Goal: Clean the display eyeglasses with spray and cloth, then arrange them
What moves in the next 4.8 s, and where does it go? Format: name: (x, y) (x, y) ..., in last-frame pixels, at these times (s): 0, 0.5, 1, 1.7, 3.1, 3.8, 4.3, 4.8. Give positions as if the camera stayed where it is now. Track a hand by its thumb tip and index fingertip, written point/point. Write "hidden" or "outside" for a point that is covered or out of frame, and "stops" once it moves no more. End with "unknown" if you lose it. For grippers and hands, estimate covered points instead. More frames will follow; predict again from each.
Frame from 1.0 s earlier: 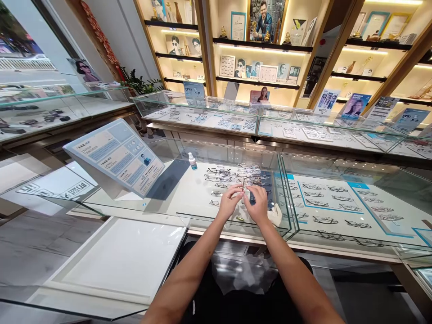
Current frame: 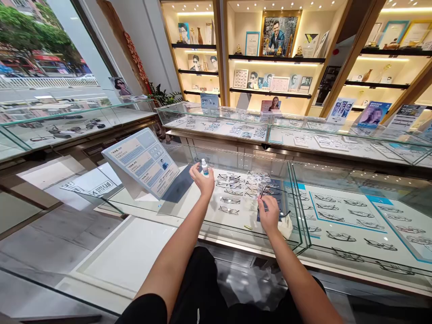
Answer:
dark thin-framed eyeglasses: (263, 193) (261, 193) (263, 191) (263, 211) (269, 221) (295, 216) (311, 213) (321, 218)
small white spray bottle: (205, 168) (208, 169) (201, 181) (235, 200) (253, 220) (198, 186) (204, 190) (204, 190)
left hand: (211, 170)/(202, 164) (213, 171)/(207, 165) (196, 168)/(203, 181) (243, 191)/(237, 207) (262, 214)/(246, 223) (205, 189)/(199, 185) (233, 201)/(233, 199) (289, 233)/(284, 226)
right hand: (260, 201)/(257, 200) (258, 202)/(255, 200) (260, 201)/(257, 199) (262, 212)/(256, 217) (272, 207)/(266, 210) (300, 207)/(293, 208) (316, 208)/(309, 209) (325, 213)/(318, 214)

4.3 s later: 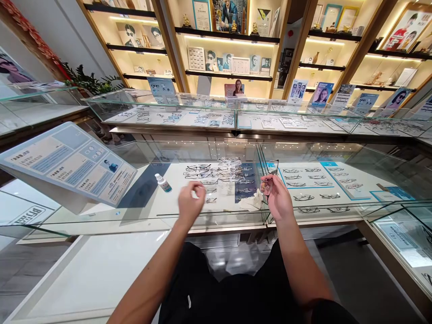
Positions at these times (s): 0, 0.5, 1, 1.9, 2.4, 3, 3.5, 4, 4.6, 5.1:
dark thin-framed eyeglasses: (270, 182) (277, 183) (273, 185) (259, 186) (248, 188) (236, 201) (234, 203) (234, 204) (232, 204) (239, 203)
cream cleaning cloth: (254, 202) (257, 198) (245, 200) (228, 192) (230, 192) (226, 194) (226, 201) (223, 205) (231, 200) (222, 204)
left hand: (202, 189)/(202, 187) (260, 205)/(255, 200) (239, 198)/(236, 193) (231, 194)/(230, 186) (229, 187)/(228, 187) (228, 188)/(227, 181) (229, 188)/(225, 189) (232, 188)/(226, 192) (231, 186)/(230, 196) (221, 186)/(227, 194)
right hand: (273, 176)/(269, 179) (280, 179)/(275, 181) (276, 180)/(271, 182) (262, 181)/(258, 184) (250, 186)/(245, 192) (238, 194)/(234, 201) (235, 196)/(231, 204) (234, 199)/(230, 208) (230, 203)/(227, 211) (243, 192)/(239, 198)

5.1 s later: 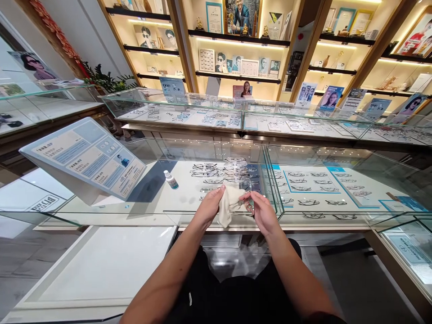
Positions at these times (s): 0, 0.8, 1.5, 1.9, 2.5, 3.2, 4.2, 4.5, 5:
dark thin-framed eyeglasses: (245, 203) (243, 202) (242, 198) (242, 198) (242, 197) (241, 197) (245, 196) (249, 197) (270, 192)
cream cleaning cloth: (229, 203) (239, 208) (240, 207) (240, 208) (240, 211) (237, 215) (242, 214) (246, 206) (242, 187)
left hand: (229, 185)/(234, 194) (243, 201)/(247, 192) (244, 190)/(248, 193) (246, 194)/(247, 190) (243, 193)/(246, 191) (241, 193)/(246, 194) (245, 197)/(250, 192) (239, 189)/(246, 192) (238, 192)/(243, 192)
right hand: (250, 193)/(246, 198) (248, 189)/(244, 194) (244, 191)/(239, 190) (245, 191)/(239, 189) (244, 193)/(244, 196) (245, 193)/(246, 197) (248, 192)/(249, 195) (256, 188)/(257, 190) (273, 184)/(271, 186)

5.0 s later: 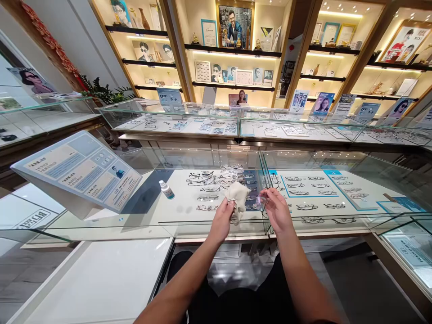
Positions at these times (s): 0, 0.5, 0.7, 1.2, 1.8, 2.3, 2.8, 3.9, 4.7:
dark thin-framed eyeglasses: (265, 199) (281, 189) (288, 191) (282, 201) (243, 202) (226, 191) (225, 194) (231, 196) (239, 217)
cream cleaning cloth: (236, 196) (255, 208) (263, 211) (254, 209) stops
left hand: (234, 201)/(239, 200) (254, 210)/(260, 211) (257, 200)/(262, 200) (247, 196)/(245, 184) (243, 209)/(237, 190) (223, 198)/(209, 186) (222, 199)/(205, 188) (226, 203)/(215, 187) (233, 220)/(229, 198)
right hand: (268, 191)/(267, 193) (277, 188)/(277, 190) (290, 187)/(288, 189) (283, 195)/(281, 196) (250, 205)/(250, 212) (255, 193)/(251, 192) (250, 194)/(246, 193) (253, 194)/(247, 196) (234, 217)/(240, 219)

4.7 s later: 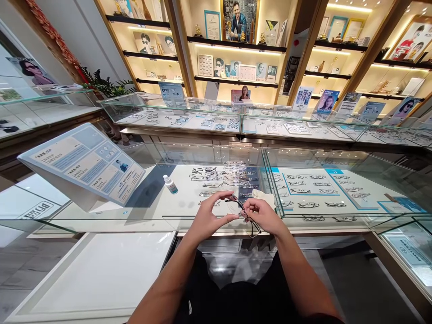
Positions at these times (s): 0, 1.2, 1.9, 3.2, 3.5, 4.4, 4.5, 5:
dark thin-framed eyeglasses: (243, 212) (234, 197) (211, 180) (201, 185) stops
thin metal-framed eyeglasses: hidden hidden hidden hidden (209, 172) (234, 189) stops
left hand: (238, 215)/(234, 193) (235, 207)/(234, 208) (203, 183)/(202, 185) (203, 179)/(204, 179) (202, 176)/(201, 177) (234, 192)/(233, 194) (234, 191)/(233, 193) (229, 188)/(229, 192)
right hand: (239, 213)/(244, 215) (235, 205)/(237, 203) (253, 201)/(256, 192) (251, 203)/(255, 192) (252, 203)/(254, 192) (234, 193)/(236, 196) (235, 193)/(236, 196) (244, 188)/(244, 191)

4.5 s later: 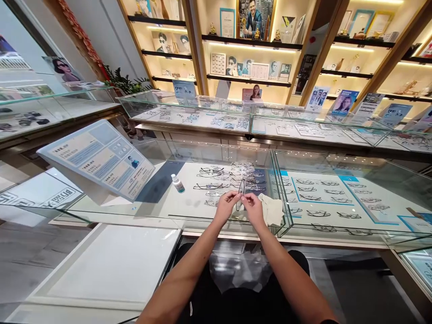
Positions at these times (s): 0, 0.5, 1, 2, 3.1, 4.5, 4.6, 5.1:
cream cleaning cloth: (271, 210) (271, 210) (271, 210) (271, 210) (271, 210) (272, 214) (273, 213) (263, 222)
thin metal-framed eyeglasses: (241, 192) (242, 191) (246, 190) (233, 189) (249, 196) (310, 225) (309, 223) (294, 224)
left hand: (242, 195)/(240, 196) (236, 191)/(237, 195) (239, 194)/(239, 196) (230, 189)/(230, 191) (249, 205)/(249, 206) (260, 212)/(252, 211) (260, 213)/(252, 213) (252, 213)/(245, 217)
right hand: (242, 197)/(243, 200) (253, 193)/(252, 195) (264, 184)/(264, 183) (251, 204)/(251, 199) (247, 209)/(245, 204) (302, 228)/(298, 229) (300, 227)/(295, 228) (291, 225)/(286, 229)

